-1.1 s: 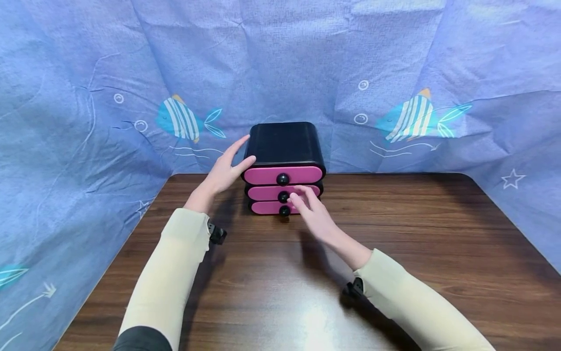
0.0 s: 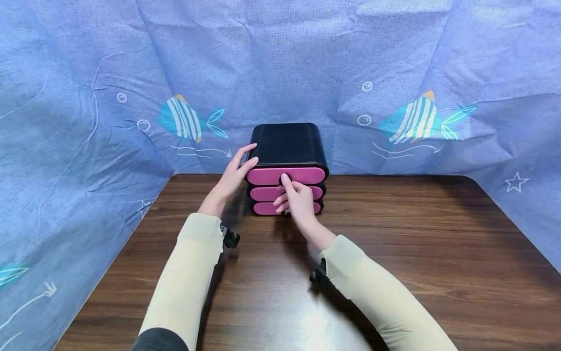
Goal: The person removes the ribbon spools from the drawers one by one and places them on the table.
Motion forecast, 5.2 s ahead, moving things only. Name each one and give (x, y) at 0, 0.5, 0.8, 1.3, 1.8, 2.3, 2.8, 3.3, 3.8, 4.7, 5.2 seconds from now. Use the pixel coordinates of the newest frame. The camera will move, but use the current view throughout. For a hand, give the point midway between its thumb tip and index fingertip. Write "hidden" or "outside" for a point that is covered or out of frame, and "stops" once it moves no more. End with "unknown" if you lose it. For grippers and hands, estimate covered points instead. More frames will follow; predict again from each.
pink drawer with black knob: (287, 175) (287, 178) (286, 183) (288, 194) (285, 201) (285, 205) stops
right hand: (279, 183) (280, 186) (280, 193) (282, 207) (277, 216) (277, 224) (277, 227) (293, 236) (341, 229) (312, 184) (298, 193)

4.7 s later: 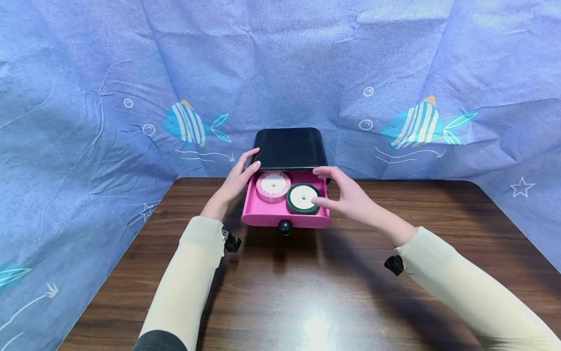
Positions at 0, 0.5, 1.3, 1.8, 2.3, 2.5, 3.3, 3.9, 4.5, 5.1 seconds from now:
dark green ribbon spool: (303, 198) (304, 198) (304, 197) (306, 194) (316, 182) (329, 180) (377, 186) (370, 198) (364, 205) (363, 208)
right hand: (314, 187) (300, 196) (299, 200) (300, 197) (312, 186) (324, 183) (370, 190) (363, 199) (361, 207) (360, 211)

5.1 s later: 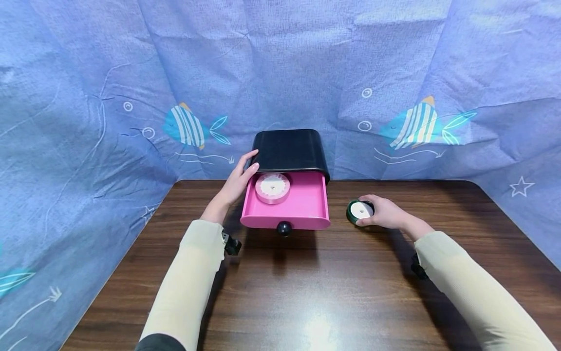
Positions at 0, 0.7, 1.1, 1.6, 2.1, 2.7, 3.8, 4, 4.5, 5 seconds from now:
right hand: (360, 212) (362, 200) (355, 183) (320, 187) (293, 189) (277, 192) (271, 193) (269, 195) (268, 196) (272, 192)

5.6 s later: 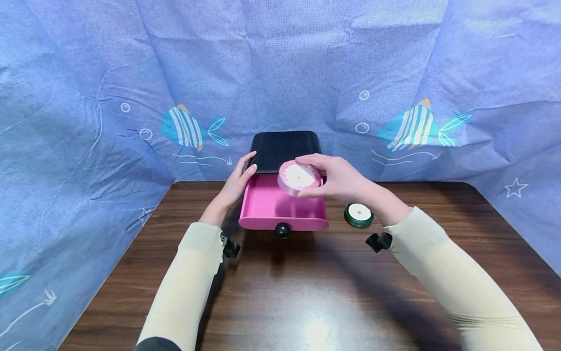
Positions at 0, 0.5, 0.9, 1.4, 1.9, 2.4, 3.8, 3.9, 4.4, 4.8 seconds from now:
light pink ribbon spool: (299, 177) (337, 173) (364, 182) (384, 196) (392, 206) (394, 212) (388, 217) stops
right hand: (297, 179) (337, 173) (365, 184) (384, 198) (392, 206) (394, 212) (375, 203) (371, 205) (333, 240) (301, 254)

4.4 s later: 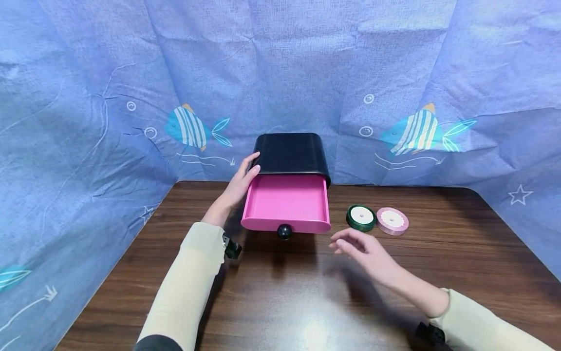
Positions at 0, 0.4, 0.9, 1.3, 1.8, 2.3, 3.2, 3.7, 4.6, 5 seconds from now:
pink drawer with black knob: (286, 215) (286, 215) (286, 215) (286, 215) (288, 208) (289, 194) (288, 183) stops
right hand: (336, 242) (303, 256) (281, 249) (277, 239) (280, 230) (283, 209) (282, 193) (289, 197) (284, 209) (283, 208)

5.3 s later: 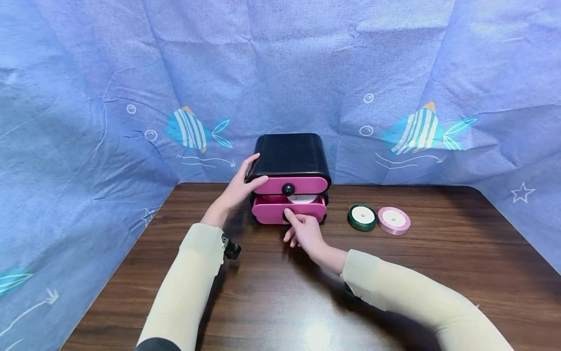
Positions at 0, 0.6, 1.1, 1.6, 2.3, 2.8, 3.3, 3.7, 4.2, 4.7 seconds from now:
pink drawer with black knob: (288, 211) (289, 223) (289, 226) (288, 234) stops
white ribbon spool: (302, 199) (302, 199) (302, 199) (302, 199) (302, 199) (302, 199) (302, 199) (302, 199) (301, 229) (300, 229)
right hand: (283, 217) (283, 236) (283, 241) (282, 257) (289, 263) (309, 237) (311, 222) (306, 229) (300, 230) (298, 229)

